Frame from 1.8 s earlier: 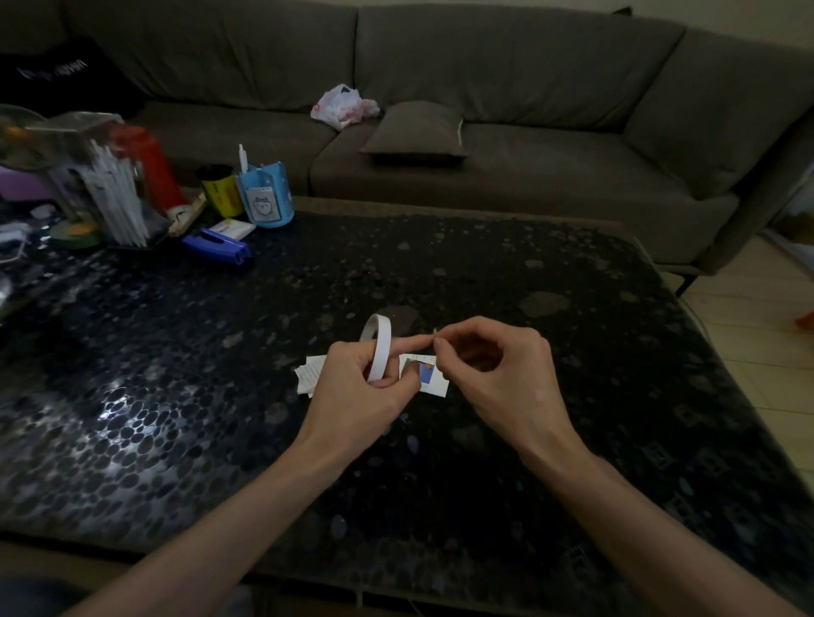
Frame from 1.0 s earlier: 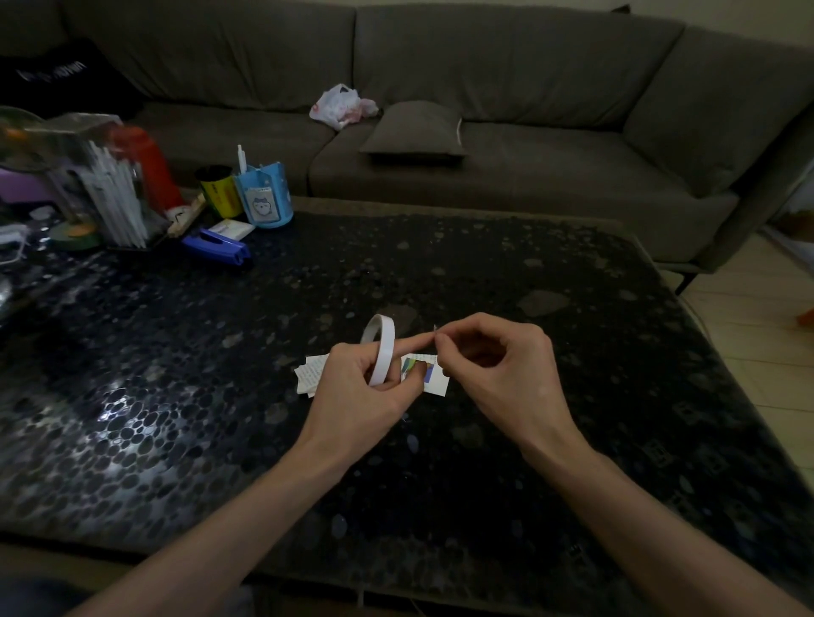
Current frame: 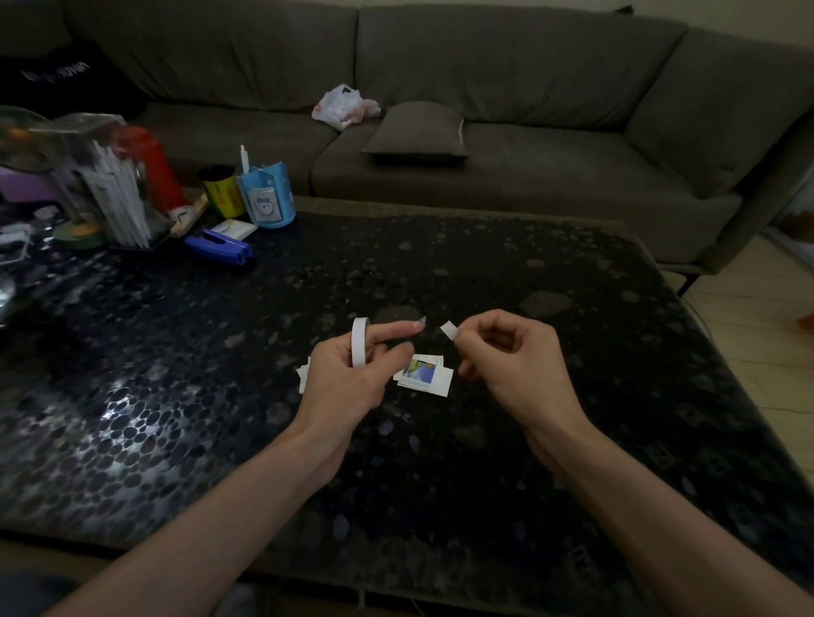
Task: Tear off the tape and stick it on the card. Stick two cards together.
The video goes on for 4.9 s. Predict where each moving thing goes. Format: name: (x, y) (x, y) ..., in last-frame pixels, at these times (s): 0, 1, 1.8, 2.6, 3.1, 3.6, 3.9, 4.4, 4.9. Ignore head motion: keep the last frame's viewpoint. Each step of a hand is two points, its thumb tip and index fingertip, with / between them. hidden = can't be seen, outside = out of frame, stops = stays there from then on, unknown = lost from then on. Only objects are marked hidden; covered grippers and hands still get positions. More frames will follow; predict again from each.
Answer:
white tape roll: (360, 343) (366, 344) (318, 343) (317, 344) (339, 351) (342, 351) (336, 351) (349, 358) (363, 367)
card with colorful picture: (421, 370) (421, 370) (414, 368) (410, 372) (425, 413) (428, 418) (421, 415) (431, 429) (434, 429)
small clear piece of tape: (422, 322) (423, 325) (375, 326) (374, 328) (395, 337) (399, 338) (393, 338) (406, 350) (420, 363)
small white tape backing paper: (449, 329) (516, 371) hidden hidden hidden hidden hidden hidden hidden
left hand: (409, 345)/(420, 328) (410, 346)/(423, 328) (365, 345)/(376, 329) (363, 345)/(374, 331) (381, 353)/(393, 339) (385, 354)/(397, 341) (380, 356)/(392, 340) (391, 364)/(403, 354) (400, 382)/(420, 368)
right hand: (455, 331)/(454, 332) (528, 370)/(519, 352) (425, 391)/(426, 375) (427, 392)/(429, 388) (431, 416)/(442, 417) (433, 410)/(437, 410) (423, 418)/(424, 411) (428, 415)/(417, 399) (437, 386)/(416, 365)

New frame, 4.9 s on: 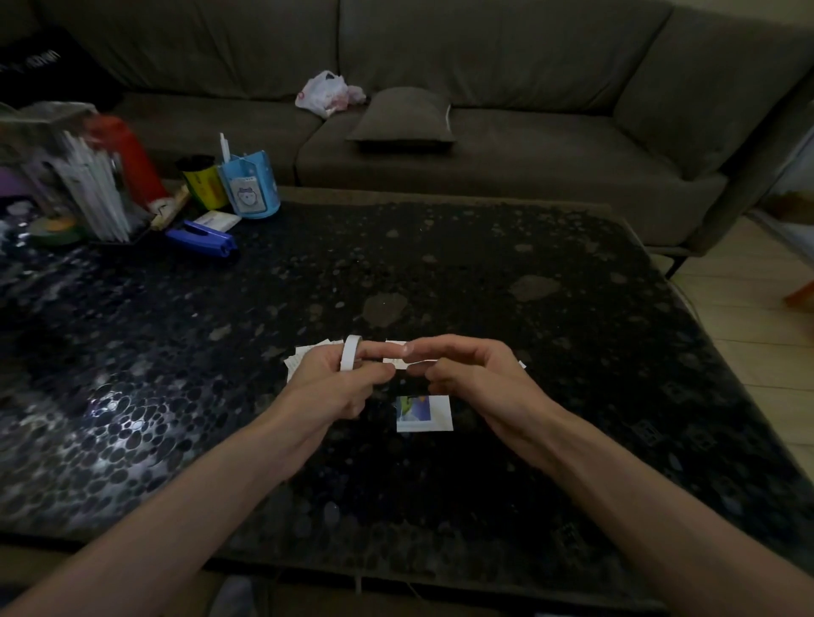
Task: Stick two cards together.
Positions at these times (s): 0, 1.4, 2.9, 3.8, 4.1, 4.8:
white tape roll: (350, 354) (349, 357) (340, 361) (331, 402) (338, 403) (349, 403)
small clear piece of tape: (407, 349) (406, 355) (411, 369) (425, 401) stops
left hand: (388, 368)/(407, 353) (389, 372)/(404, 361) (369, 373)/(370, 342) (387, 447)/(390, 421) (394, 446)/(407, 398) (399, 441)/(413, 392)
right hand: (425, 371)/(403, 350) (419, 368)/(406, 352) (421, 368)/(418, 366) (433, 389)/(424, 403) (426, 398)/(422, 414) (430, 396)/(425, 413)

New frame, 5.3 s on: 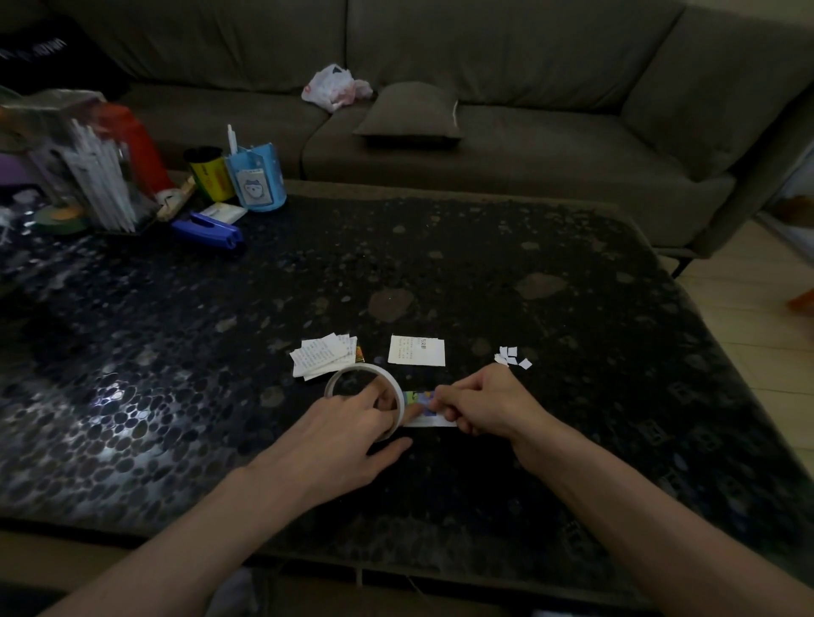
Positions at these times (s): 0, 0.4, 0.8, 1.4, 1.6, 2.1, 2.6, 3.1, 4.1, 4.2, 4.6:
white tape roll: (365, 399) (371, 398) (374, 401) (376, 401) (379, 402) (365, 407) (365, 408) (353, 404) (354, 399) (352, 395) (350, 381)
left hand: (411, 432)/(416, 396) (405, 430)/(421, 399) (400, 431)/(423, 395) (404, 431)/(429, 389) (405, 428)/(418, 394) (395, 434)/(429, 386) (390, 433)/(435, 385) (375, 437)/(400, 410) (383, 425)/(417, 395) (389, 422)/(407, 399) (404, 413)/(398, 405)
right hand: (435, 392)/(431, 409) (438, 394)/(432, 410) (442, 395)/(434, 408) (427, 390)/(438, 392) (416, 394)/(439, 397) (421, 397)/(442, 393) (430, 395)/(443, 387) (438, 395)/(446, 391) (436, 372)/(443, 372) (433, 367)/(435, 364) (420, 356)/(425, 333)

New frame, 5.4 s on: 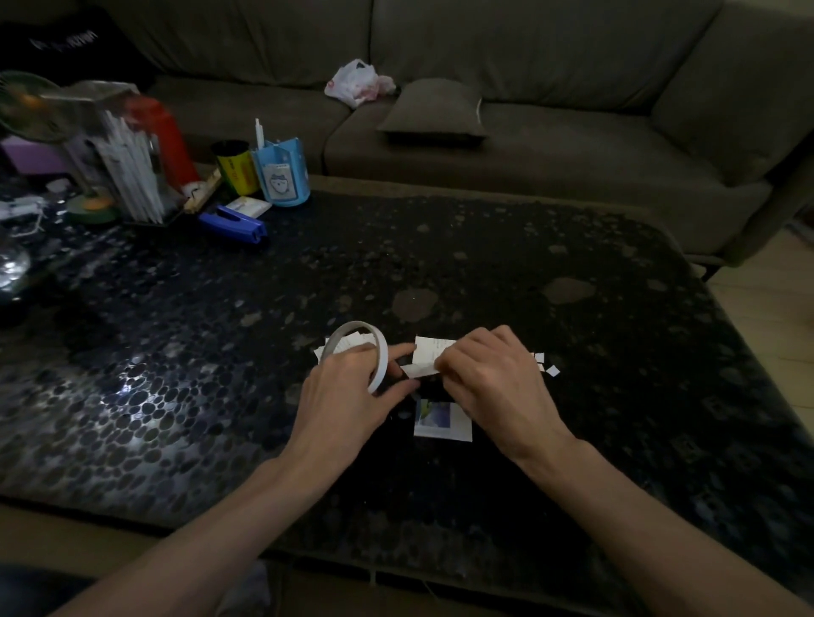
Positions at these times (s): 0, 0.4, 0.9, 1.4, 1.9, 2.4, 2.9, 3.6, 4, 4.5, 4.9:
white tape roll: (355, 356) (361, 358) (355, 361) (348, 390) (352, 396) stops
white card with printed text: (426, 365) (436, 368) (453, 397) (447, 411) (446, 414) (447, 408) (448, 413) (444, 417) (444, 420) (445, 421) (447, 414)
left hand: (414, 378)/(414, 344) (417, 384)/(418, 368) (405, 380)/(415, 370) (398, 422)/(413, 395) (402, 427)/(418, 401) stops
right hand: (446, 382)/(444, 370) (466, 361)/(455, 353) (463, 388)/(473, 385) (455, 400)/(466, 402) (454, 402)/(466, 402) (458, 393)/(465, 401) (458, 397)/(464, 401) (454, 401)/(461, 401) (453, 403)/(460, 401) (456, 403)/(460, 402) (461, 400)/(462, 403)

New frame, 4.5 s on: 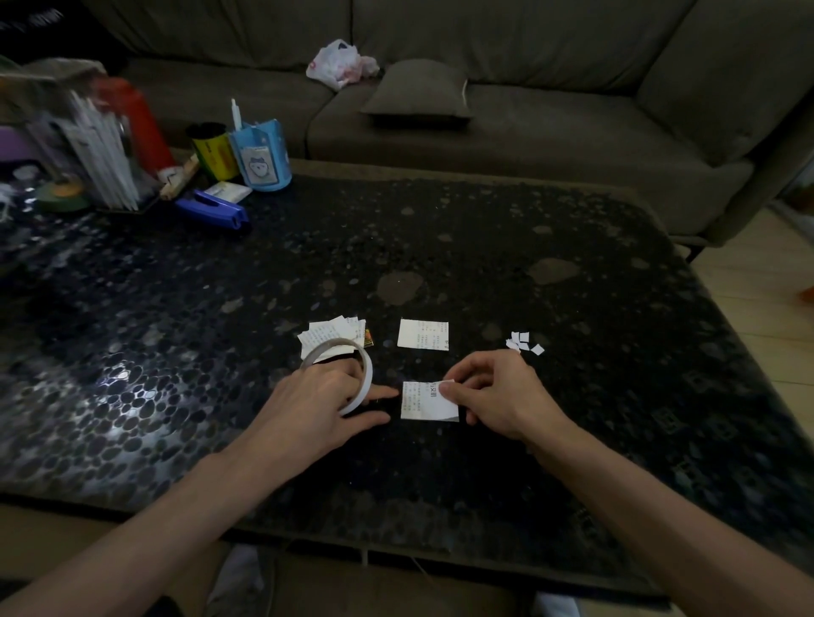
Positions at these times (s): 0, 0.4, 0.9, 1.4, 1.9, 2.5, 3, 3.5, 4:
white tape roll: (338, 375) (338, 375) (343, 377) (361, 384) (366, 376) (376, 359) (380, 350) (370, 326) (367, 326)
white card with printed text: (430, 401) (432, 394) (433, 399) (433, 401) (434, 402) (433, 399) (430, 372) (427, 340) (424, 338)
left hand: (389, 407)/(398, 382) (389, 408)/(398, 383) (396, 413)/(409, 383) (408, 414)/(426, 393) (417, 408)/(418, 401) (438, 412)/(423, 379) (428, 365)/(429, 367) (420, 333)/(422, 339) (415, 326)/(420, 332)
right hand: (441, 383)/(445, 382) (446, 380)/(447, 383) (445, 378)/(447, 380) (437, 386)/(448, 376) (443, 386)/(458, 360) (439, 404)/(442, 368) (433, 368)/(437, 364) (433, 334)/(434, 336) (429, 329)/(427, 327)

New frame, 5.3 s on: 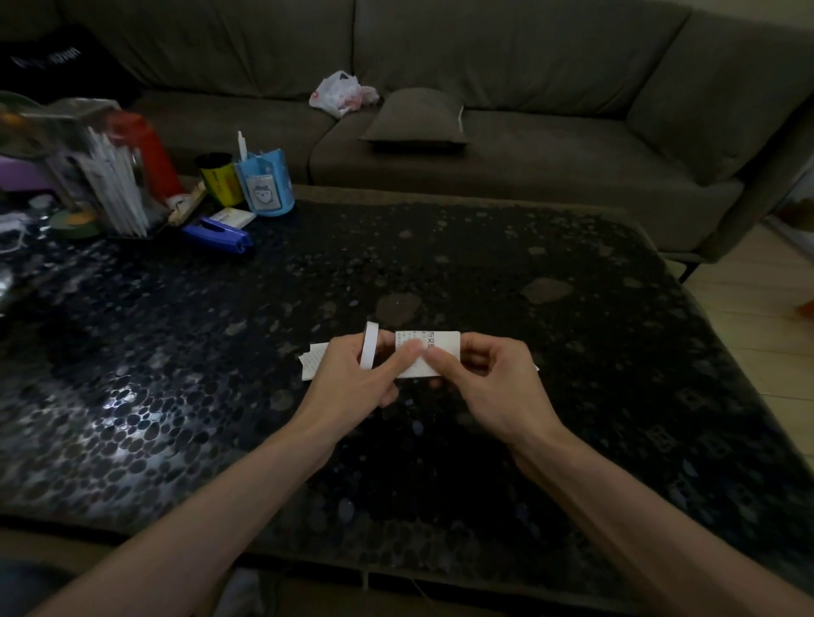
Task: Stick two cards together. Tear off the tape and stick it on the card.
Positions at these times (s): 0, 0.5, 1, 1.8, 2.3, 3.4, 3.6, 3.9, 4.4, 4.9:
white tape roll: (369, 346) (366, 345) (356, 345) (260, 345) (332, 335) (421, 314) (414, 315) (416, 313) (425, 317) (411, 321)
white card with printed text: (427, 354) (421, 350) (414, 354) (335, 354) hidden hidden hidden hidden hidden hidden
left hand: (414, 343)/(422, 350) (411, 347)/(417, 342) (400, 344)/(403, 346) (287, 345)/(309, 357) (354, 348)/(353, 388) (437, 337)/(445, 360) (442, 345)/(440, 367) (433, 349)/(443, 368) (435, 325)/(445, 351) (423, 327)/(428, 357)
right hand: (428, 349)/(428, 339) (433, 352)/(430, 344) (421, 352)/(423, 346) (353, 328)/(356, 325) (355, 341)/(353, 308) (445, 330)/(445, 302) (441, 331)/(441, 289) (452, 327)/(449, 299) (444, 325)/(444, 313) (431, 340)/(427, 311)

